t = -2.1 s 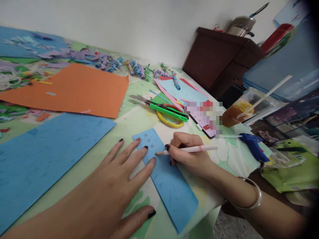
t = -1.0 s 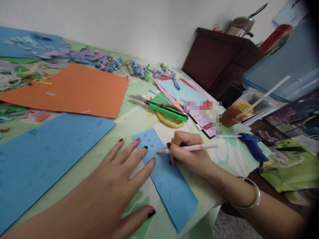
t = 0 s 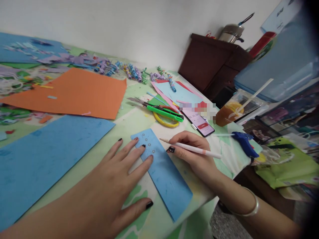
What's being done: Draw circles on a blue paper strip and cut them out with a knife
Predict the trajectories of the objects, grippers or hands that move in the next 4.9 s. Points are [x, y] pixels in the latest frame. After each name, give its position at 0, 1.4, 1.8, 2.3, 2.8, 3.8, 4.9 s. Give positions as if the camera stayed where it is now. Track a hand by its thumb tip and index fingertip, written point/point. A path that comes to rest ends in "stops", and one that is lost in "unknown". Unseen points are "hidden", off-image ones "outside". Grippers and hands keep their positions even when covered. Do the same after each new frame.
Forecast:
white and pink pen: [190, 148] [188, 156] stops
right hand: [168, 147]/[171, 144] [169, 154]/[182, 164] [172, 154]/[183, 163] [171, 155]/[182, 164] [170, 152]/[182, 163] [173, 155]/[184, 164] [171, 155]/[183, 165]

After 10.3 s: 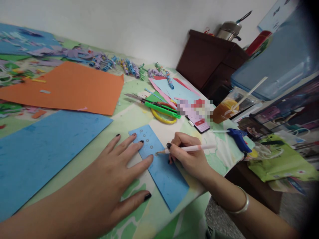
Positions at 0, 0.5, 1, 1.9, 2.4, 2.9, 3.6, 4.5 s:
white and pink pen: [186, 149] [185, 151] [186, 151] [198, 150] [203, 178] [207, 183] [208, 180] [188, 149]
left hand: [145, 188]/[156, 157] [145, 187]/[156, 157] [144, 188]/[156, 157] [143, 188]/[155, 160] [144, 189]/[155, 162] [145, 192]/[155, 165] [143, 210]/[160, 170] [144, 211]/[159, 171]
right hand: [169, 147]/[178, 157] [167, 148]/[178, 158] [169, 151]/[179, 158] [172, 153]/[178, 153] [172, 177]/[174, 176] [175, 178]/[177, 177] [175, 178]/[177, 176] [167, 156]/[171, 161]

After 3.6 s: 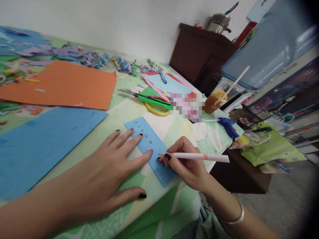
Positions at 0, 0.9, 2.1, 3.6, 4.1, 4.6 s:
white and pink pen: [194, 157] [177, 134] stops
right hand: [166, 157]/[169, 156] [159, 142]/[164, 145] stops

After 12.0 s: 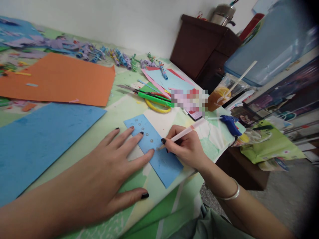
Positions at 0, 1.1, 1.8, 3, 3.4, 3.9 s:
white and pink pen: [182, 134] [181, 135] [180, 135] [201, 157] [207, 199] [201, 201]
right hand: [162, 142]/[168, 146] [163, 141]/[169, 147] [161, 141]/[167, 147] [180, 146]/[173, 139] [182, 176]/[173, 177] [172, 184]/[173, 185]

